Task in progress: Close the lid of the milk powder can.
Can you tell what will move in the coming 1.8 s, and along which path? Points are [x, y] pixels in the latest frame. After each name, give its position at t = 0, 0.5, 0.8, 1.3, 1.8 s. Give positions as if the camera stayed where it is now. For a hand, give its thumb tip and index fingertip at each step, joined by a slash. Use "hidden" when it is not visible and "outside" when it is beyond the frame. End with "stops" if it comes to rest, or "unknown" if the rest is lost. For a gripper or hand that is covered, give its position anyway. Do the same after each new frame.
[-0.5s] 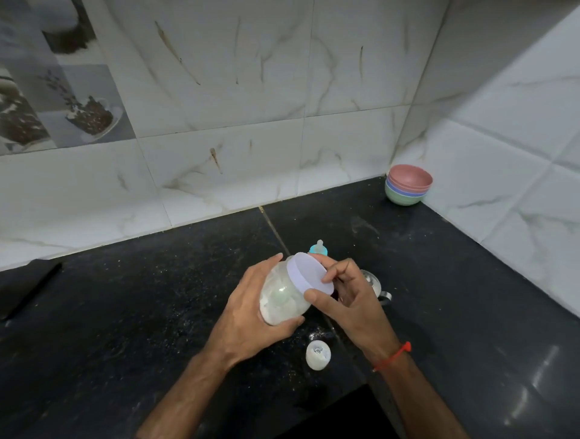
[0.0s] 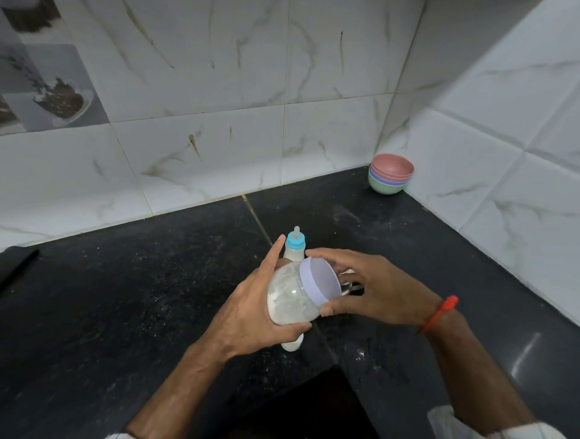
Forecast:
clear milk powder jar: [293, 294] [312, 300] [311, 297] [299, 297] [274, 270]
lavender jar lid: [321, 280] [341, 285] [342, 279] [321, 279] [275, 255]
left hand: [309, 330]/[282, 236] [326, 334]/[297, 239] [327, 328]/[301, 238] [314, 325]/[309, 240] [289, 285]/[264, 245]
right hand: [320, 308]/[308, 249] [342, 306]/[324, 258] [329, 298]/[322, 250] [305, 277]/[315, 259] [324, 249]/[326, 238]

